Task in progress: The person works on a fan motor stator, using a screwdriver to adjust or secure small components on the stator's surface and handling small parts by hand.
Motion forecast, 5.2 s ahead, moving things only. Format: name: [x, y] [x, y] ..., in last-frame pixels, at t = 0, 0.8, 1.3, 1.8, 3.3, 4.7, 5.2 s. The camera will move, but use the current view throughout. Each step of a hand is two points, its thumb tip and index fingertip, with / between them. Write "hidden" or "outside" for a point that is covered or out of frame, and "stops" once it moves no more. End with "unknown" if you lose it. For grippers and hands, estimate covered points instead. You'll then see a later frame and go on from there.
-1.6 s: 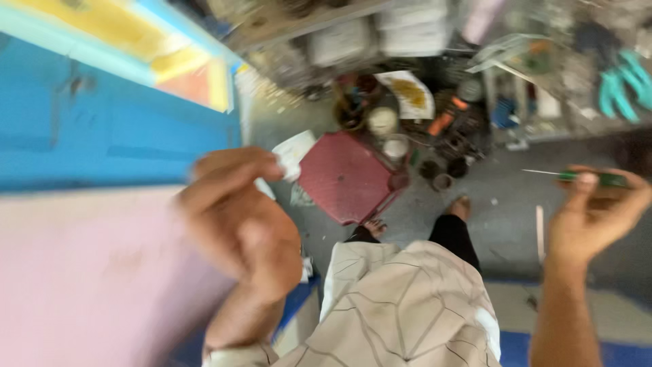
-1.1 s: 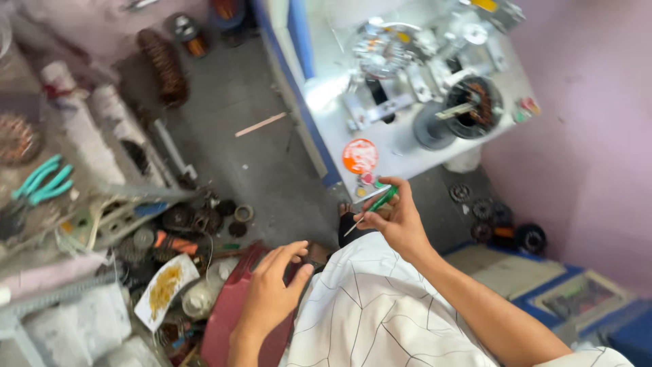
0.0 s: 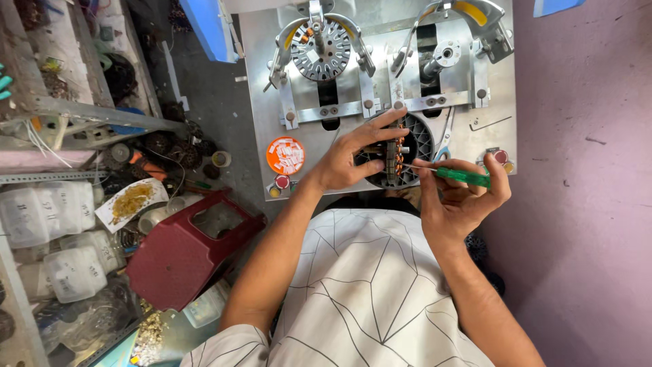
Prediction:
green-handled screwdriver: [448, 173] [450, 163] [439, 147] [451, 164] [421, 189] [443, 190] [437, 189]
copper-wound stator with steel shaft: [393, 155] [395, 154] [398, 158] [392, 165] [387, 137] [401, 157] [401, 163]
small white insulation strip: hidden hidden hidden hidden [378, 165] [412, 162] hidden
left hand: [380, 170]/[403, 134] [390, 156]/[408, 135] [393, 155]/[411, 134] [399, 199]/[401, 129] [369, 167]/[371, 159] [390, 164]/[404, 125] [395, 169]/[409, 144]
right hand: [424, 168]/[481, 157] [431, 158]/[477, 159] [425, 152]/[454, 134] [453, 144]/[451, 131] [382, 169]/[389, 157] [416, 168]/[419, 158] [413, 169]/[417, 162]

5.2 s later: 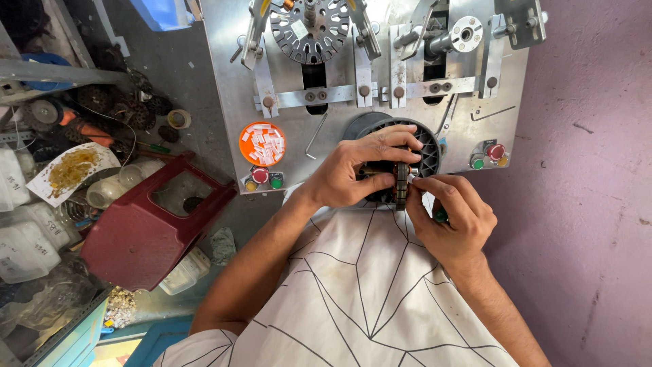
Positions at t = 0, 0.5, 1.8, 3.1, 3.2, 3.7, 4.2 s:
green-handled screwdriver: [440, 213] [451, 188] [483, 196] [471, 174] [466, 172] [567, 176] [526, 183]
left hand: [394, 183]/[413, 159] [394, 182]/[411, 163] [408, 218]/[429, 150] [400, 182]/[418, 161] [402, 184]/[420, 163] [263, 146]/[259, 137] [270, 153]/[264, 143]
right hand: [414, 184]/[420, 180] [413, 190]/[418, 178] [474, 192]/[520, 188] [446, 176]/[499, 160] [444, 177]/[492, 161] [529, 177]/[584, 185] [501, 177]/[565, 176]

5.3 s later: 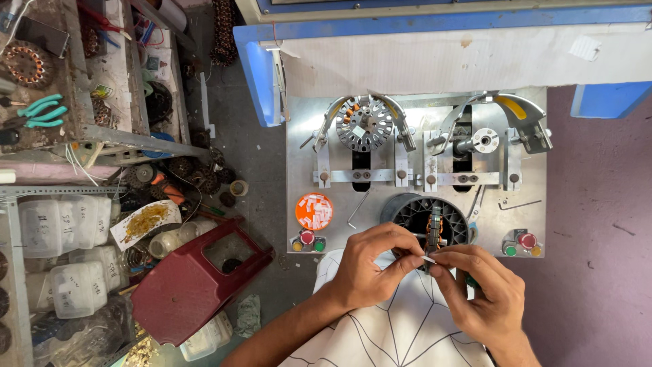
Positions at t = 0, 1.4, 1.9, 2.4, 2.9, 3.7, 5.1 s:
green-handled screwdriver: [471, 280] [476, 270] [464, 266] [475, 242] [472, 237] [494, 264] [488, 228]
small white insulation strip: [428, 259] [445, 241] [446, 234] hidden hidden hidden hidden
left hand: [420, 258]/[416, 251] [424, 237]/[449, 211] [428, 236]/[447, 219] [423, 242]/[438, 219] [425, 245]/[441, 223] [424, 242]/[449, 215] [435, 238]/[451, 221]
right hand: [434, 264]/[441, 256] [448, 245]/[454, 238] [445, 247]/[448, 238] [442, 245]/[444, 235] [443, 248]/[450, 240] [470, 255]/[528, 261] [466, 234]/[500, 210]

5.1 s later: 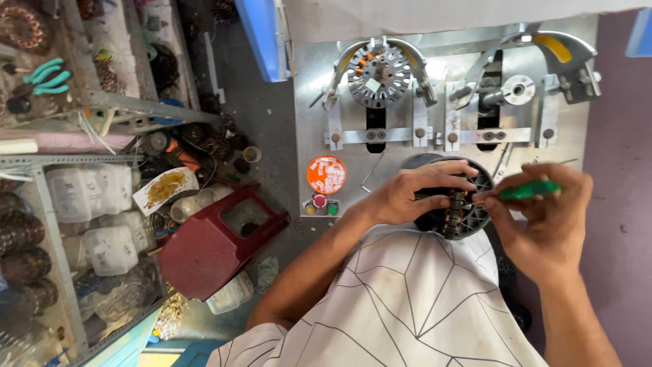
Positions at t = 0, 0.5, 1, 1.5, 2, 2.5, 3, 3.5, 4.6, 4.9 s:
green-handled screwdriver: [513, 194] [529, 207] [535, 228] [489, 243] [494, 235] [495, 236] [483, 230] [505, 217] [540, 208] [520, 236]
small white insulation strip: hidden hidden hidden [445, 220] [462, 214] [466, 205] [466, 201] hidden hidden hidden
left hand: [452, 204]/[471, 186] [330, 173]/[324, 168] [326, 170]/[323, 166] [437, 220]/[436, 209] [448, 219]/[450, 202] [446, 208]/[467, 185] [447, 203]/[466, 187] [447, 208]/[468, 187] [448, 243]/[466, 169] [444, 221]/[470, 171]
right hand: [487, 200]/[529, 173] [505, 209]/[565, 200] [517, 217]/[556, 194] [447, 223]/[455, 214] [470, 218]/[478, 212] [470, 213]/[478, 206] [465, 212]/[467, 203] [468, 213]/[470, 200] [557, 209]/[580, 200] [495, 225]/[564, 230]

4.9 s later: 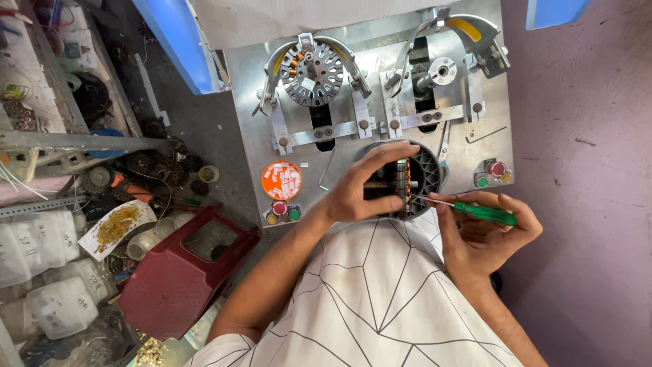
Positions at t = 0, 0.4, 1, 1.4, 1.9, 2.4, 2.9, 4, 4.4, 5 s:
green-handled screwdriver: [465, 208] [449, 220] [455, 186] [433, 200] [476, 185] [429, 213] [434, 213] [432, 213] [450, 190] [442, 188]
small white insulation strip: [305, 165] [305, 165] [305, 165] [305, 165] [330, 175] [372, 192] [408, 205] [417, 186] hidden hidden
left hand: [398, 208]/[411, 156] [395, 195]/[411, 168] [394, 190]/[408, 169] [382, 179]/[381, 158] [307, 165]/[303, 164] [360, 196]/[366, 185] [402, 210]/[401, 200] [399, 190]/[413, 172] stops
right hand: [443, 202]/[499, 196] [429, 210]/[474, 220] [436, 184]/[481, 168] [422, 195]/[438, 183] [455, 184]/[501, 172] [393, 212]/[399, 187] [415, 204]/[415, 196] [416, 195]/[418, 189] [418, 197]/[420, 185] [419, 194]/[419, 184]

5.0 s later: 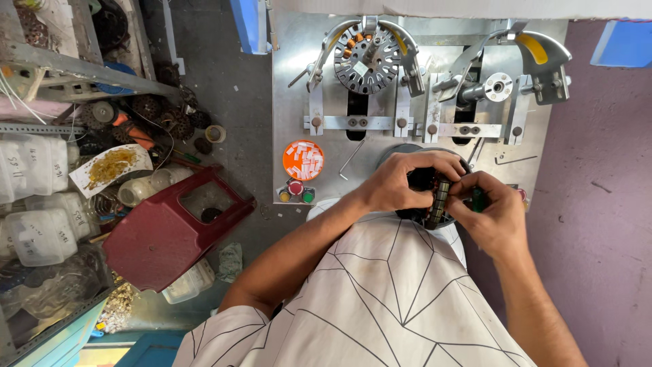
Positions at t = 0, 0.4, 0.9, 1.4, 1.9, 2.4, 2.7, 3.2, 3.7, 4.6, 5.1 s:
green-handled screwdriver: [477, 200] [511, 204] [503, 226] [481, 228] [513, 203] [505, 213] [547, 191] [527, 194] [490, 213] [480, 219] [491, 217]
copper-wound stator with steel shaft: [439, 197] [443, 192] [463, 191] [465, 193] [473, 197] [454, 189] [454, 189] [454, 189] [454, 189] [454, 189] [459, 185]
small white insulation strip: hidden hidden hidden hidden hidden hidden hidden hidden hidden [439, 195] [455, 192]
left hand: [432, 197]/[453, 179] [441, 233]/[468, 161] [431, 193]/[461, 166] [435, 195]/[458, 171] [439, 192]/[463, 171] [400, 168]/[396, 155] [293, 157]/[290, 151] [290, 166]/[294, 158] [294, 165]/[294, 160] [430, 198]/[429, 188] [435, 187]/[445, 165]
right hand: [450, 201]/[454, 191] [531, 200]/[554, 188] [476, 211]/[539, 228] [469, 213]/[515, 238] [486, 197]/[548, 187] [487, 205]/[527, 206] [523, 188]/[554, 187] [504, 190]/[564, 182] [481, 203]/[497, 174] [443, 203]/[449, 193] [464, 198]/[470, 192]

